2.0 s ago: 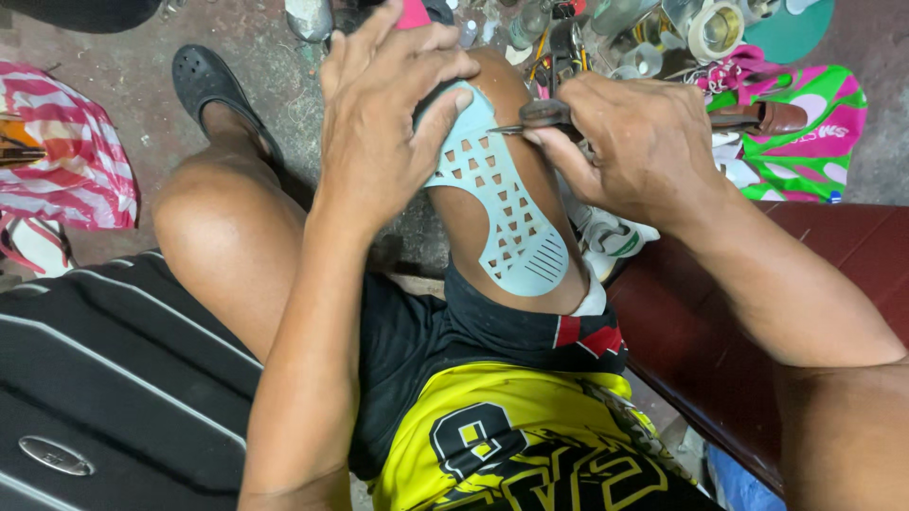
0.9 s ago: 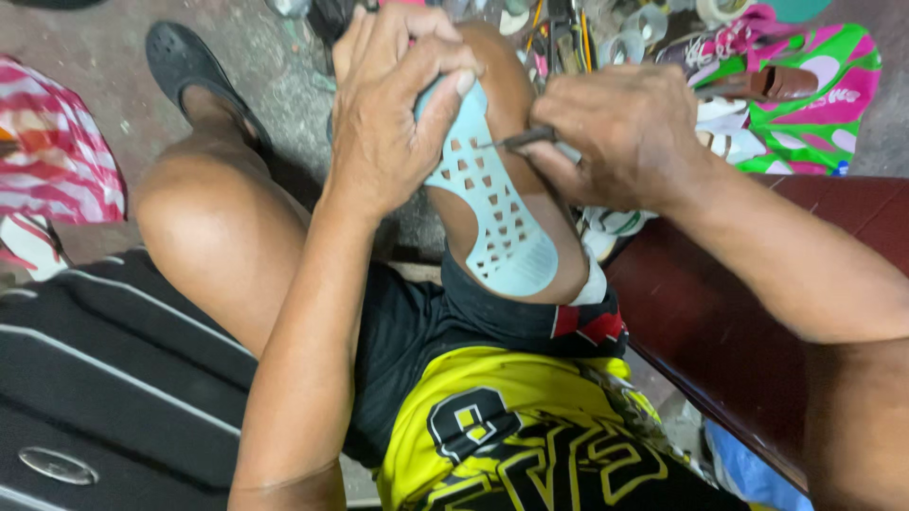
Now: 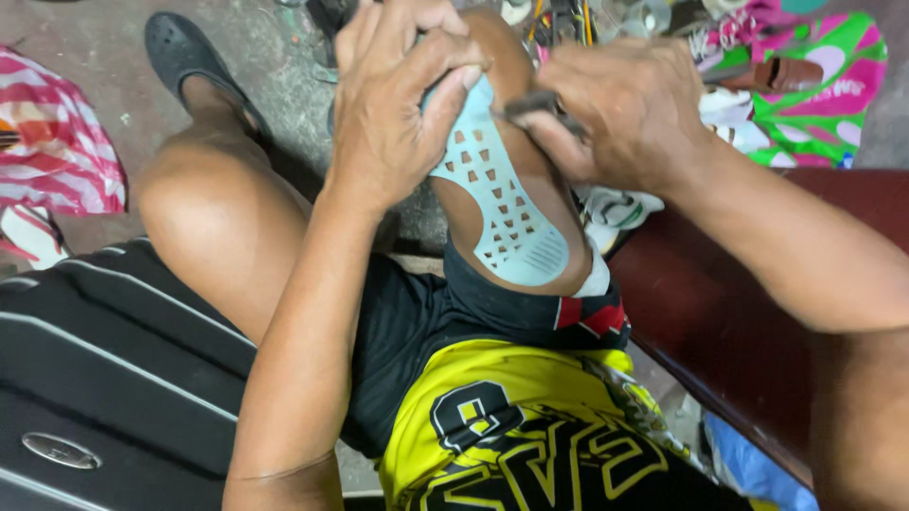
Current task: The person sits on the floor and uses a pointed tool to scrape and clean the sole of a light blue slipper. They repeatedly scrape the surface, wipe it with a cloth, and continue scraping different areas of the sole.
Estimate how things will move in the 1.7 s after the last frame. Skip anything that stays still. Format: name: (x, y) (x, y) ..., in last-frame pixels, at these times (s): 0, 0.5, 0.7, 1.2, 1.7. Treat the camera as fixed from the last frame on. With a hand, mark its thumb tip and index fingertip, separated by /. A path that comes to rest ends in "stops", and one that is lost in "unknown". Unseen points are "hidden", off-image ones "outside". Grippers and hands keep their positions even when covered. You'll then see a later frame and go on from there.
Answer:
light blue perforated sole: (473, 162) (473, 131) (472, 143) stops
pointed metal knife: (561, 102) (573, 76) (575, 107) stops
left hand: (471, 76)/(468, 60) (502, 46)/(457, 27) (510, 52)/(461, 40) (498, 59)/(461, 51) (502, 58)/(464, 46)
right hand: (523, 119)/(555, 97) (550, 99)/(558, 74) (533, 113)/(564, 96) (545, 130)/(566, 109) (539, 129)/(569, 114)

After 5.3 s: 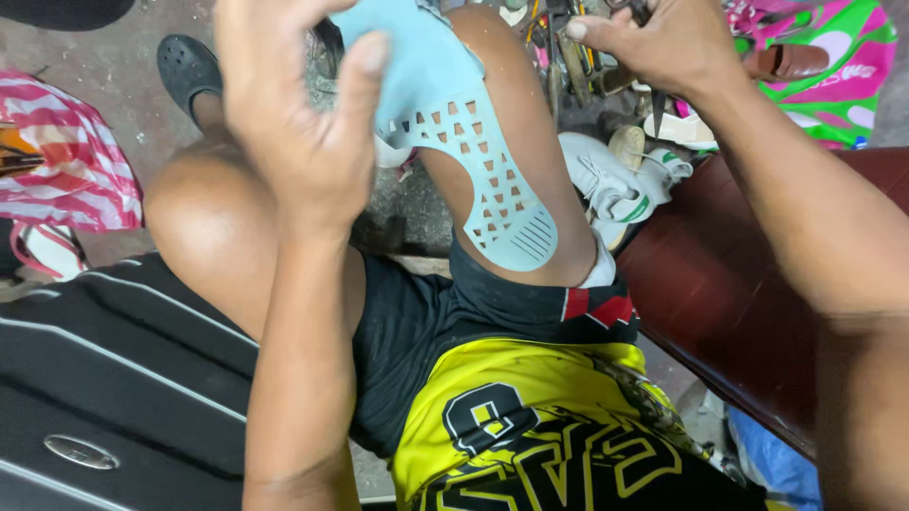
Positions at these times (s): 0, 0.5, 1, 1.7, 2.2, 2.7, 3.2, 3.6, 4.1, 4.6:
light blue perforated sole: (449, 125) (426, 142) (302, 24) (404, 64) (365, 53) (382, 11) stops
pointed metal knife: (649, 43) (606, 49) hidden hidden hidden hidden hidden hidden hidden hidden
small white cloth: hidden hidden hidden hidden hidden (528, 79) (513, 60) (519, 71) (513, 72) (514, 59)
left hand: (375, 58)/(345, 34) (372, 151)/(385, 148) (272, 60)/(264, 65) (377, 86)/(383, 90) (341, 65)/(345, 66) (519, 72)/(512, 63) (503, 71)/(501, 66) (511, 79)/(513, 70) (512, 82)/(497, 62) (515, 46)/(509, 37)
right hand: (580, 32)/(624, 44) (574, 42)/(586, 51) unknown

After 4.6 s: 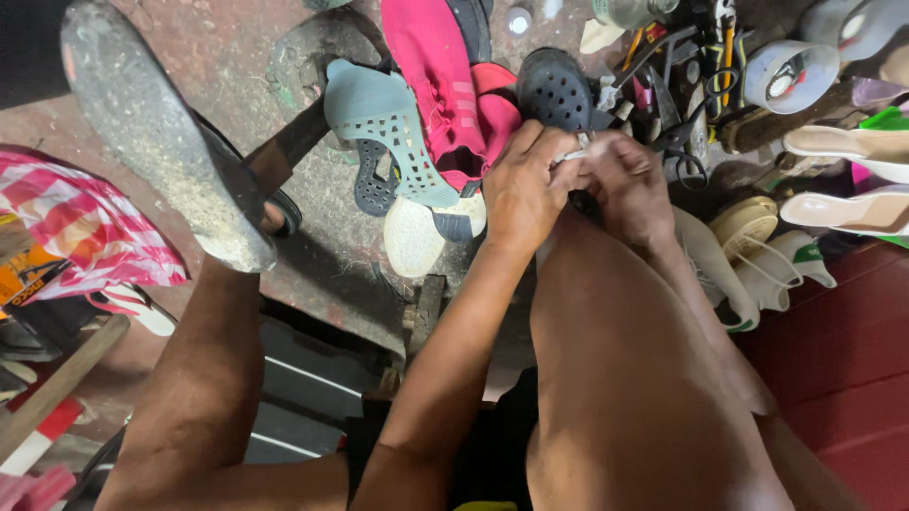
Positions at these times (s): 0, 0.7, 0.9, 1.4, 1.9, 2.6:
small white cloth: (577, 152) (569, 165) (576, 166) (567, 163) (559, 119) (559, 215)
light blue perforated sole: hidden hidden hidden outside (503, 103) (507, 171)
right hand: (590, 151)/(584, 151) (574, 163)/(563, 160) (581, 166)/(571, 164) (571, 165)/(561, 166) (565, 132)/(555, 118) (575, 213)/(562, 213)

